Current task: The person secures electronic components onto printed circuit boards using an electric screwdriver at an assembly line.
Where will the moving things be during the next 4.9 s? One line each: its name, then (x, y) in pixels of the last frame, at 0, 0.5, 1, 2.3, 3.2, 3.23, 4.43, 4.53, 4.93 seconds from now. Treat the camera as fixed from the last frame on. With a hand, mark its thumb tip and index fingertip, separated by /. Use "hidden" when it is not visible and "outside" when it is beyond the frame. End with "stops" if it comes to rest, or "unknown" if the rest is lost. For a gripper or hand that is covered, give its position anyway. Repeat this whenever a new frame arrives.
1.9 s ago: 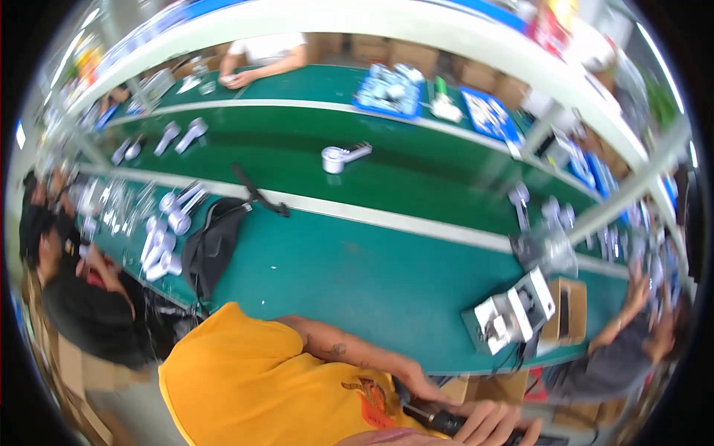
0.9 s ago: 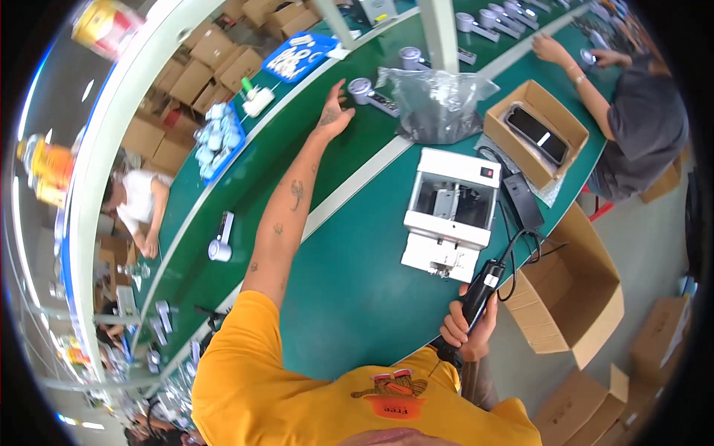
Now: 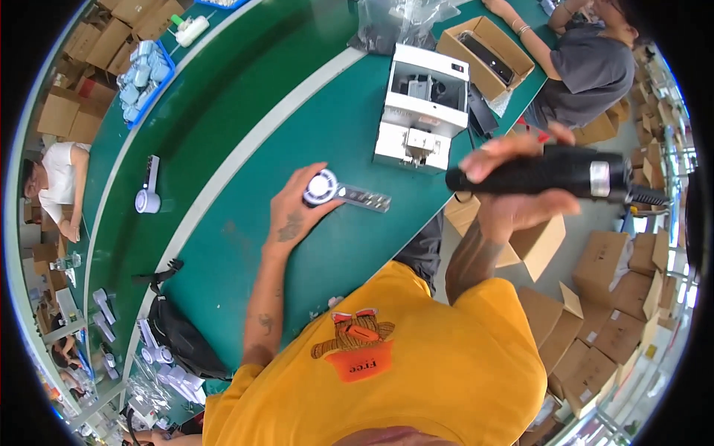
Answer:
black electric screwdriver: (541, 175) (474, 92) (483, 146) (468, 97) (474, 124) (475, 125) (410, 103) stops
lavender handheld fan with exposed circuit board: (341, 193) (362, 188) (362, 184) (359, 187) (358, 185) (358, 185) (348, 192) stops
left hand: (340, 200)/(323, 165) (364, 197)/(346, 161) (363, 197)/(345, 160) (365, 194)/(334, 154) (365, 195)/(336, 158) (365, 195)/(336, 158) (365, 196)/(340, 163) stops
right hand: (575, 199)/(539, 114) (449, 83)/(451, 73) (480, 137)/(470, 116) (441, 81)/(445, 77) (461, 110)/(460, 105) (461, 112)/(460, 107) (389, 92)/(383, 88) stops

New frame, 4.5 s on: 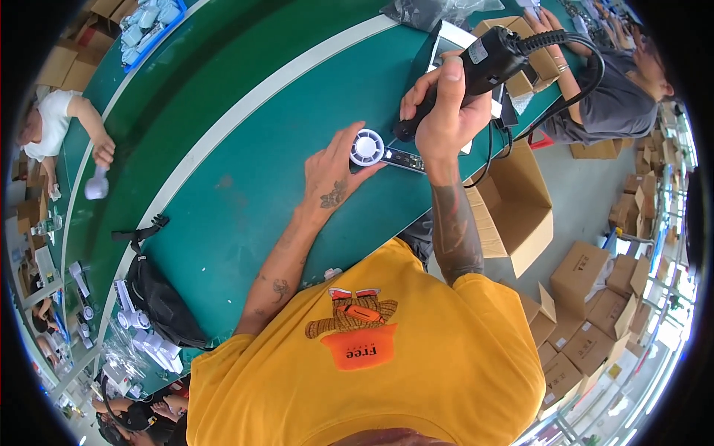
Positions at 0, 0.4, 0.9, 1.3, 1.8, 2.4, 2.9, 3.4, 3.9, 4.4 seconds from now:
black electric screwdriver: (466, 78) (468, 82) (469, 102) (536, 82) (480, 97) (462, 127) (478, 210) (465, 217) (471, 199) (518, 77)
lavender handheld fan with exposed circuit board: (386, 154) (381, 150) (388, 146) (395, 155) (387, 159) (382, 158) (266, 123) (131, 105) stops
lavender handheld fan with exposed circuit board: hidden hidden hidden hidden hidden hidden outside outside outside (396, 157)
left hand: (381, 165)/(362, 126) (380, 164)/(363, 125) (382, 163)/(364, 127) (381, 165)/(364, 128) (381, 165)/(364, 126) (382, 165)/(366, 125) (251, 148)/(243, 117) (196, 49)/(174, 29) (318, 6)/outside (378, 167)/(365, 125)
right hand: (451, 61)/(438, 59) (453, 65)/(442, 59) (441, 89)/(437, 80) (516, 56)/(520, 56) (462, 76)/(459, 71) (423, 120)/(432, 104) (478, 211)/(471, 178) (435, 228)/(444, 192) (453, 204)/(449, 179) (493, 69)/(506, 57)

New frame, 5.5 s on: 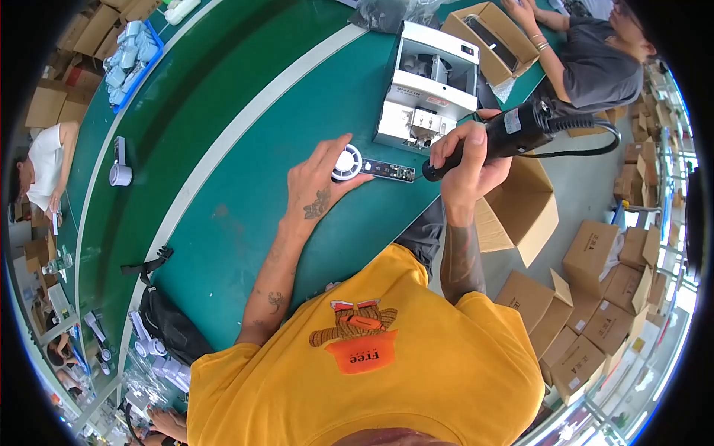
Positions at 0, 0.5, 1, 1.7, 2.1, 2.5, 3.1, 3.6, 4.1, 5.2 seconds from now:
black electric screwdriver: (494, 136) (500, 159) (499, 97) (493, 131) (505, 127) (479, 65) (491, 71) (457, 88) (461, 98) (491, 74)
lavender handheld fan with exposed circuit board: (368, 167) (367, 167) (367, 171) (367, 168) (374, 172) (385, 173) (383, 173) (380, 173) (378, 170) (384, 171)
left hand: (368, 177)/(349, 137) (368, 177)/(349, 135) (369, 176)/(350, 135) (370, 177)/(351, 136) (376, 178)/(358, 137) (385, 176)/(365, 137) (387, 178)/(366, 137) (388, 178)/(367, 137) stops
right hand: (477, 127)/(479, 112) (478, 143)/(497, 117) (473, 74)/(479, 73) (469, 112)/(476, 108) (484, 104)/(493, 87) (448, 49)/(457, 56) (460, 50)/(470, 53) (428, 73)/(434, 67) (428, 86)/(436, 75) (458, 56)/(471, 51)

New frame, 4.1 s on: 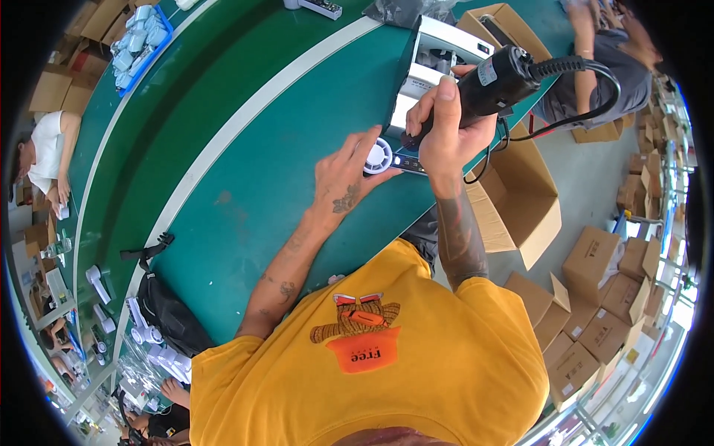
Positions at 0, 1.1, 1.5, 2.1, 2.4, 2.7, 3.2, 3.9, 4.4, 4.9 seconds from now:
black electric screwdriver: (477, 94) (509, 72) (482, 95) (484, 105) (477, 123) (479, 147) (480, 176) (553, 137) (510, 84) (537, 104)
lavender handheld fan with exposed circuit board: (394, 161) (400, 162) (394, 162) (388, 157) (385, 154) (386, 156) (149, 109) (122, 138) stops
lavender handheld fan with exposed circuit board: (310, 4) (310, 4) (310, 4) (310, 4) (310, 4) (310, 4) (310, 4) (298, 62) (375, 156) (370, 160)
left hand: (397, 173)/(379, 129) (402, 170)/(381, 126) (403, 170)/(381, 125) (402, 172)/(382, 126) (403, 172)/(383, 126) (394, 171)/(380, 133) (158, 115)/(142, 121) (286, 85)/(276, 51) (367, 165)/(348, 129) (367, 164)/(349, 129)
right hand: (445, 80)/(453, 70) (477, 52)/(490, 48) (453, 77)/(460, 69) (453, 89)/(461, 78) (433, 112)/(450, 97) (435, 129)/(456, 104) (471, 188)/(467, 137) (579, 155)/(539, 97) (507, 81)/(490, 57) (573, 122)/(528, 70)

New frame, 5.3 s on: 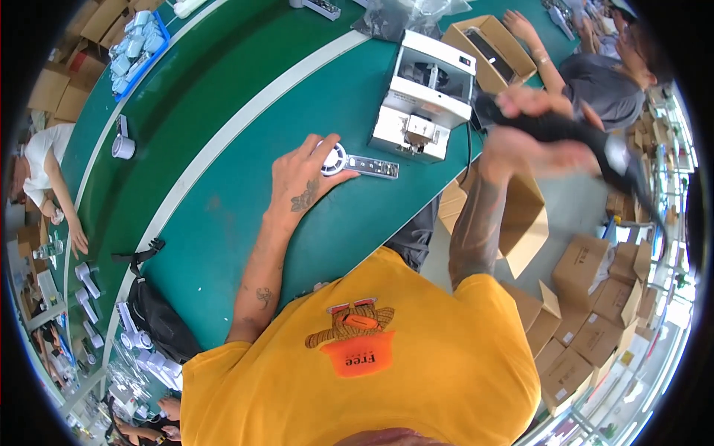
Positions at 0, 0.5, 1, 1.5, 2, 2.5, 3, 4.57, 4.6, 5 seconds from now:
black electric screwdriver: (552, 132) (464, 70) (478, 117) (476, 170) (478, 79) (484, 116) (481, 135) (456, 112) (458, 113) (447, 113)
lavender handheld fan with exposed circuit board: (355, 163) (363, 166) (364, 166) (361, 165) (357, 171) (358, 171) (359, 172) (376, 177) stops
left hand: (355, 173)/(337, 140) (361, 174)/(345, 140) (363, 174)/(347, 139) (363, 173)/(347, 138) (363, 175)/(347, 140) (362, 175)/(346, 140) (361, 175)/(346, 140) (380, 182)/(364, 146) stops
right hand: (549, 122)/(514, 74) (460, 61)/(444, 55) (486, 114)/(463, 94) (468, 181)/(465, 134) (476, 76)/(460, 64) (492, 110)/(472, 93) (477, 141)/(469, 111) (457, 120)/(435, 84) (461, 120)/(437, 84) (442, 126)/(424, 89)

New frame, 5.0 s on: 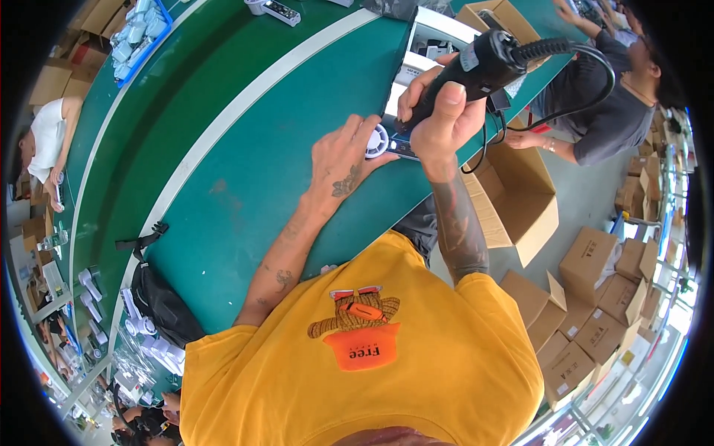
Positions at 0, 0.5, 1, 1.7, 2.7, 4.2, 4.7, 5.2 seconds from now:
black electric screwdriver: (463, 78) (528, 93) (491, 84) (461, 115) (458, 153) (478, 114) (519, 84) (484, 77)
lavender handheld fan with exposed circuit board: (390, 145) (395, 149) (392, 148) (384, 146) (137, 124) stops
lavender handheld fan with exposed circuit board: (271, 8) (271, 8) (271, 8) (271, 8) (233, 33) (356, 133) stops
left hand: (393, 158)/(378, 120) (393, 157)/(377, 123) (394, 158)/(378, 121) (392, 158)/(380, 121) (222, 39)/(227, 8) (347, 151)/(333, 116) stops
right hand: (460, 87)/(440, 58) (526, 92)/(503, 56) (496, 81)/(461, 57) (445, 142)/(439, 91) (478, 175)/(448, 127) (476, 123)/(463, 90) (537, 85)/(508, 49) (494, 70)/(468, 54)

